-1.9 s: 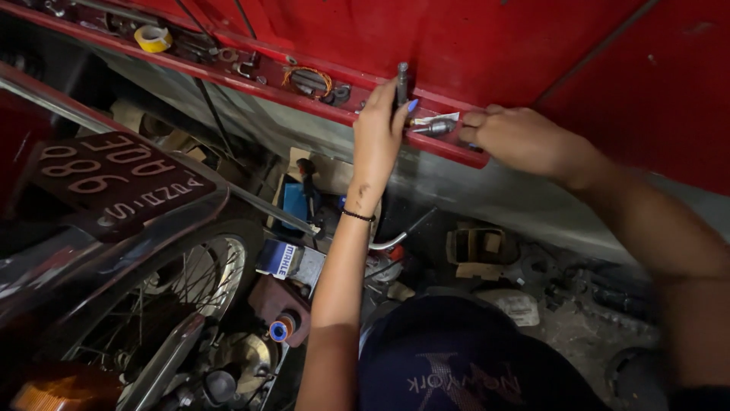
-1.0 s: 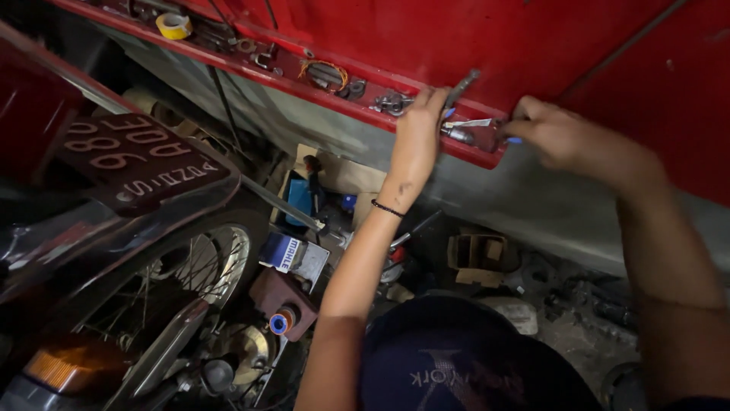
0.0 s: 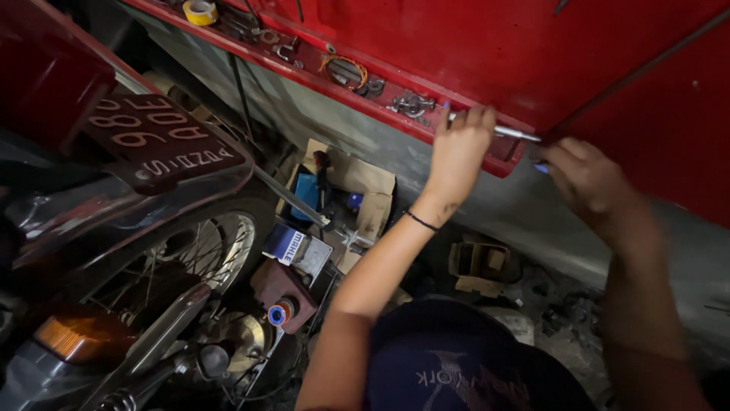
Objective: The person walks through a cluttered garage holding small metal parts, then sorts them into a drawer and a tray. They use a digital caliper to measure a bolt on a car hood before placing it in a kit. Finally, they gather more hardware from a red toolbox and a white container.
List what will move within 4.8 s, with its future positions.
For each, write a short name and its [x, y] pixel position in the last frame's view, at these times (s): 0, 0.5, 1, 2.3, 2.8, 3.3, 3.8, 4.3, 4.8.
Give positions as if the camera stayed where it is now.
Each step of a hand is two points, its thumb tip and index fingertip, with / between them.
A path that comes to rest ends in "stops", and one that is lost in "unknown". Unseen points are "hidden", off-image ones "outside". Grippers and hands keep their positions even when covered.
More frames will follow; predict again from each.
handful of bolts, nuts and washers: hidden hidden [381, 178] [371, 152] [365, 119] [346, 136] [356, 142] [352, 144] [363, 137]
left hand: [474, 127]/[486, 114] [403, 139]/[432, 117] [360, 155]/[382, 134] [350, 131]/[365, 104] [345, 101]/[360, 75] [331, 114]/[346, 90] [344, 120]/[361, 98] [341, 121]/[354, 97] [345, 116]/[363, 93]
right hand: [546, 172]/[537, 158] [450, 149]/[442, 131] [424, 114]/[418, 101] [415, 99]/[399, 93] [420, 102]/[412, 99] [437, 125]/[420, 116] [441, 110]/[431, 102] [433, 116]/[408, 99] [413, 94]/[407, 93]

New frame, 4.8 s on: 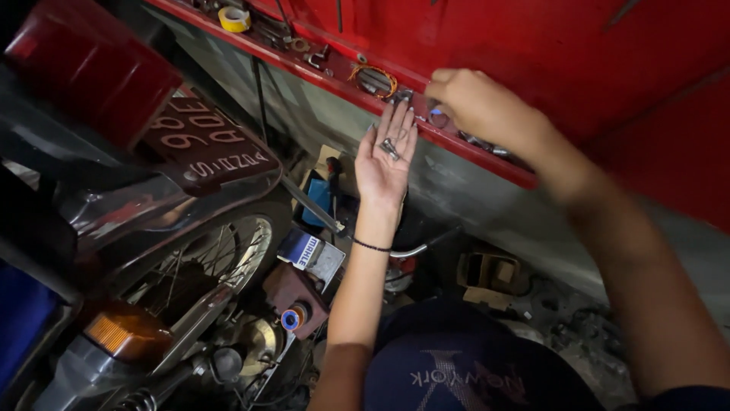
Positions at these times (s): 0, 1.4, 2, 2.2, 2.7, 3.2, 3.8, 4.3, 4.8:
handful of bolts, nuts and washers: [390, 150] [385, 174] [394, 169] [389, 160] [371, 161] [380, 154] [375, 159] [346, 166] [360, 162]
left hand: [374, 129]/[393, 106] [374, 155]/[388, 133] [374, 147]/[394, 130] [374, 139]/[391, 119] [354, 142]/[375, 123] [366, 133]/[389, 113] [359, 142]/[380, 123] [330, 153]/[347, 132] [345, 147]/[364, 128]
right hand: [444, 109]/[438, 108] [442, 113]/[425, 109] [403, 146]/[396, 138] [402, 116]/[396, 112] [435, 122]/[413, 112] [442, 111]/[429, 89] [428, 103]/[407, 95] [442, 117]/[423, 104] [429, 101]/[426, 103]

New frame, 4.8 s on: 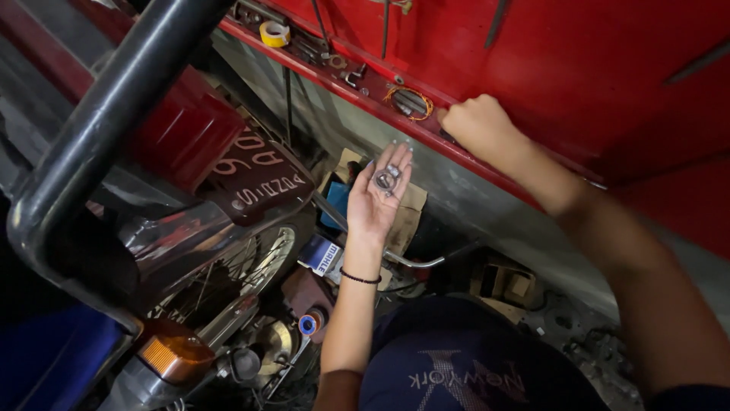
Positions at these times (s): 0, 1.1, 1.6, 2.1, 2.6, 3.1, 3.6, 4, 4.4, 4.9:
handful of bolts, nuts and washers: [387, 179] [389, 182] [391, 179] [385, 175] [376, 173] [379, 165] [384, 156] [394, 134] [377, 137] [383, 141]
coil of orange wire: [409, 103] [405, 100] [441, 126] [486, 158] stops
left hand: [374, 165]/[393, 146] [379, 165]/[394, 148] [382, 164]/[397, 146] [372, 160]/[391, 142] [351, 160]/[380, 140] [356, 153]/[382, 133] [364, 144]/[384, 124] [373, 123]/[392, 105] [361, 125]/[374, 103] [361, 129]/[379, 107]
right hand: [459, 121]/[455, 123] [436, 112]/[417, 103] [460, 115]/[456, 111] [456, 127]/[441, 125] [416, 106]/[382, 101] [423, 108]/[385, 101] [408, 106]/[392, 90] [406, 116]/[391, 98] [421, 120]/[414, 115] [397, 124]/[389, 112]

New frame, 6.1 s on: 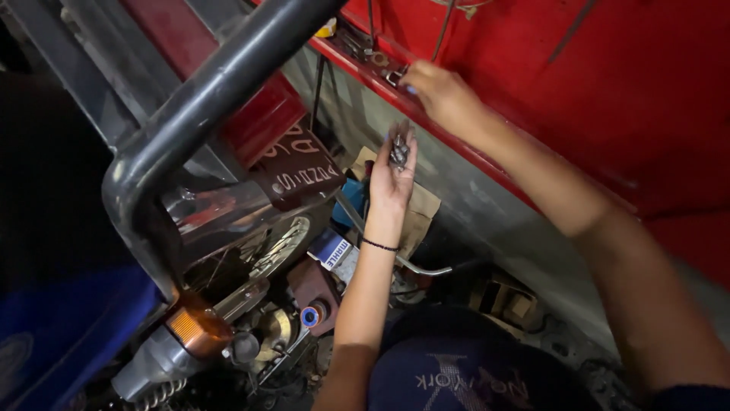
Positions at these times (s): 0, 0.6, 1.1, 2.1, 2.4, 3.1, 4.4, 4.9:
handful of bolts, nuts and washers: [399, 151] [388, 161] [394, 150] [373, 135] [375, 134] [376, 132] [383, 149] [384, 178]
small angled metal fitting: [396, 78] hidden hidden hidden hidden hidden hidden [482, 134]
left hand: [390, 136]/[398, 126] [377, 149]/[385, 135] [380, 139]/[394, 125] [361, 122]/[367, 111] [364, 119]/[368, 106] [362, 123]/[372, 109] [371, 141]/[379, 124] [371, 170]/[384, 152]
right hand: [411, 90]/[402, 85] [454, 105]/[448, 110] [437, 85]/[409, 87] [395, 76]/[384, 70] [389, 83]/[388, 84] [394, 67]/[400, 81] [414, 92]/[404, 92] [383, 234]/[374, 225]

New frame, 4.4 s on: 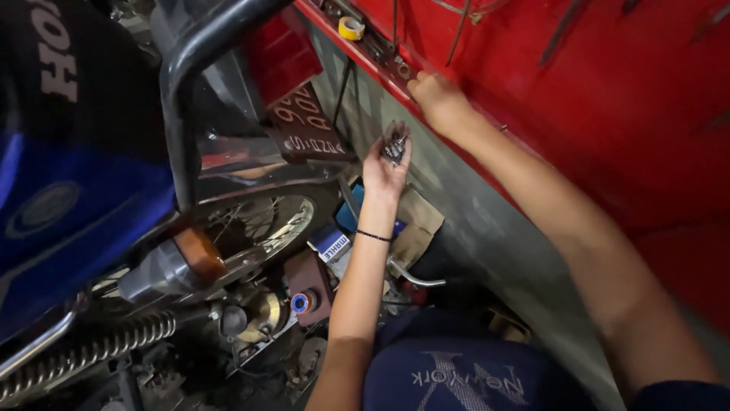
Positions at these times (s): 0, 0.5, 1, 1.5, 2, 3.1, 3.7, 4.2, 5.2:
handful of bolts, nuts and washers: [395, 148] [391, 173] [373, 285] outside outside outside outside outside outside
small steel bolt: hidden hidden [381, 295] outside outside outside outside outside outside
left hand: [384, 139]/[394, 125] [379, 163]/[394, 149] [356, 268]/[383, 248] outside outside outside outside outside outside
right hand: [429, 97]/[420, 97] [381, 211]/[374, 201] [392, 301]/[388, 287] outside outside outside outside outside outside

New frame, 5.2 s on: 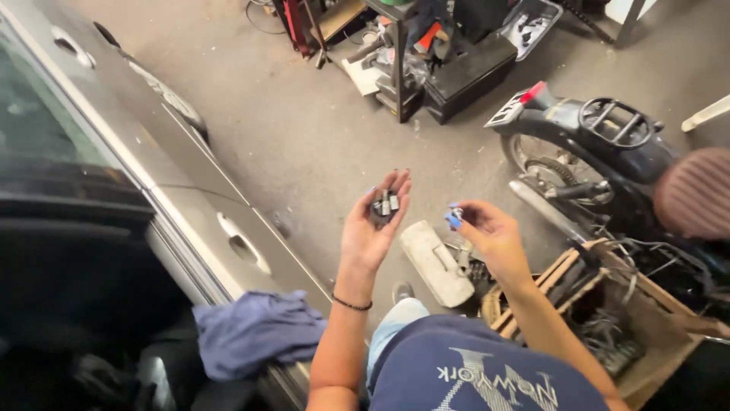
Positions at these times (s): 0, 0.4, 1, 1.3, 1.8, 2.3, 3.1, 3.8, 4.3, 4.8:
handful of bolts, nuts and washers: [384, 207] [330, 157] [323, 49] outside outside outside outside outside outside outside
small steel bolt: [455, 213] [355, 136] [341, 22] outside outside outside outside hidden hidden hidden
left hand: [376, 193]/[395, 175] [318, 147]/[333, 130] [312, 36]/[327, 27] outside outside outside outside outside outside outside
right hand: [453, 224]/[457, 205] [356, 144]/[356, 129] [343, 18]/[340, 19] outside outside outside outside outside outside outside

